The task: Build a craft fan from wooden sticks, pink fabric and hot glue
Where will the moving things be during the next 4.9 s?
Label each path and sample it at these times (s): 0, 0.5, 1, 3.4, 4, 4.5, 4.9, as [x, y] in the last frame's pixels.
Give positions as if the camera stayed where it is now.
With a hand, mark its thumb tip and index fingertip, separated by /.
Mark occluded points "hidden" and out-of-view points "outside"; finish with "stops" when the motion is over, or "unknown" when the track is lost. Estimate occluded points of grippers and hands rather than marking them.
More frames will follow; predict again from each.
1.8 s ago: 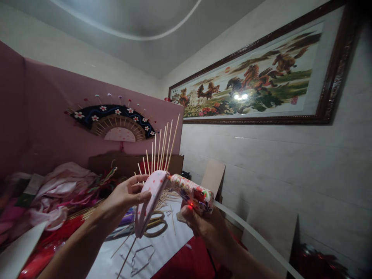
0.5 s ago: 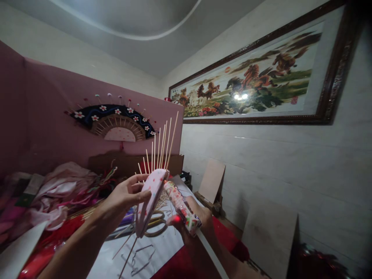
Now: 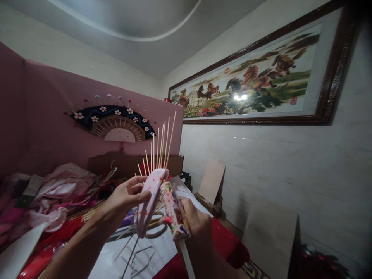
pink fabric fan with wooden sticks: [152, 195] [152, 194] [151, 194] [150, 191] [146, 189] [147, 188] [150, 191]
floral hot glue gun: [173, 210] [170, 211] [170, 212] [192, 189] [220, 179] [193, 221] [193, 230]
left hand: [154, 189]/[153, 180] [154, 190]/[151, 181] [154, 190]/[152, 182] [152, 191]/[148, 179] [149, 188]/[143, 179] [151, 188]/[144, 179] [153, 188]/[148, 179]
right hand: [170, 211]/[174, 214] [171, 211]/[175, 217] [173, 209]/[176, 217] [179, 199]/[172, 194] [208, 178]/[205, 181] [200, 228]/[194, 218] [187, 198]/[182, 199]

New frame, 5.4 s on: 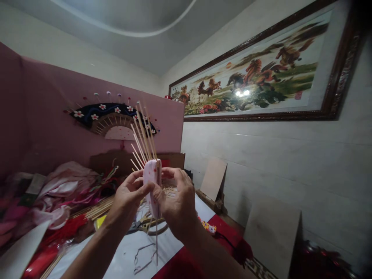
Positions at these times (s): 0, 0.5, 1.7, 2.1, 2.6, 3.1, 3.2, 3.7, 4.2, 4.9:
pink fabric fan with wooden sticks: [152, 180] [129, 171] [109, 222] [108, 232] stops
left hand: [153, 182]/[148, 172] [135, 184]/[121, 173] [100, 241]/[103, 224] [100, 241]/[103, 232] [102, 240]/[105, 230] [103, 242]/[105, 233] [103, 243]/[106, 235] [103, 243]/[105, 235] [103, 244]/[105, 235] [98, 243]/[99, 236]
right hand: [151, 182]/[160, 173] [132, 175]/[134, 171] [112, 231]/[105, 224] [116, 230]/[107, 230] [116, 230]/[107, 230] [113, 231]/[103, 234] [114, 231]/[102, 236] [113, 234]/[102, 237] [114, 234]/[101, 237] [117, 231]/[109, 226]

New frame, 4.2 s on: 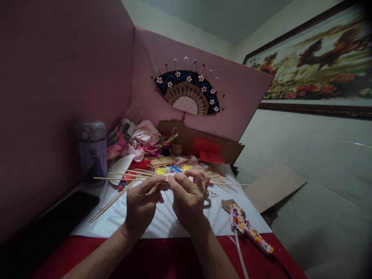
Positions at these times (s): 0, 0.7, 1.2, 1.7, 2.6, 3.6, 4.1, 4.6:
left hand: [166, 184]/[168, 179] [163, 181]/[165, 177] [162, 182]/[164, 177] [159, 179]/[160, 174] [159, 181]/[162, 173] [160, 179]/[159, 171] stops
right hand: [174, 182]/[165, 179] [176, 181]/[172, 174] [174, 180]/[171, 177] [178, 179]/[178, 170] [180, 177]/[176, 175] [177, 178]/[181, 167] [178, 177]/[182, 166] [178, 179]/[177, 172]

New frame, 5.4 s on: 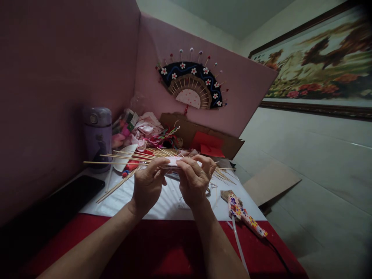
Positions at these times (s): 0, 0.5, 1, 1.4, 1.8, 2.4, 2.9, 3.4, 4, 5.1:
pink fabric fan with wooden sticks: [175, 162] [174, 162] [174, 161] [174, 162] [174, 159] [176, 156] [175, 155] [173, 152] [172, 151] [175, 153]
left hand: [169, 169]/[169, 162] [168, 168]/[169, 161] [169, 169]/[171, 164] [170, 168]/[172, 157] [167, 166]/[169, 159] [162, 166]/[164, 158] [160, 165]/[163, 156] [160, 161]/[159, 154] [159, 157]/[156, 151] [167, 159]/[163, 152]
right hand: [179, 165]/[176, 163] [177, 166]/[176, 159] [180, 165]/[174, 163] [180, 165]/[175, 161] [178, 168]/[178, 158] [176, 169]/[175, 164] [179, 167]/[178, 164] [197, 165]/[196, 163] [196, 162]/[195, 159] [247, 218]/[241, 206]

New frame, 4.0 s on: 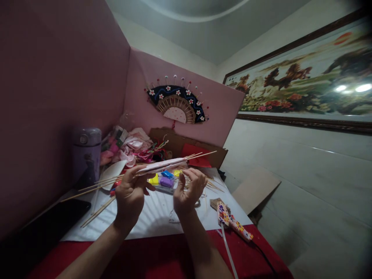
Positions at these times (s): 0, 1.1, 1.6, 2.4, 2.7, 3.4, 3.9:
pink fabric fan with wooden sticks: [161, 166] [163, 168] [164, 168] [171, 173] [174, 178] stops
floral hot glue gun: [228, 219] [228, 216] [230, 212] [241, 203] [197, 196] [186, 194] [187, 195]
left hand: [149, 172]/[146, 167] [156, 174]/[153, 168] [155, 175]/[151, 168] [157, 183]/[156, 174] [162, 187]/[162, 178] stops
right hand: [183, 174]/[182, 171] [235, 225]/[229, 213] [231, 216]/[229, 209] [232, 212]/[226, 214] [188, 214]/[189, 211] [178, 203]/[189, 214] [180, 203]/[189, 215]

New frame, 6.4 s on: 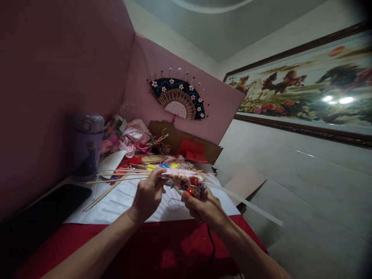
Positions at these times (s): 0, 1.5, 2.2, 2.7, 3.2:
floral hot glue gun: [191, 185] [195, 186] [197, 185] [201, 183] [204, 182]
right hand: [180, 189]/[189, 199] [186, 190]/[194, 201] [188, 188]/[195, 200] [191, 186]/[199, 198] [194, 185]/[200, 199]

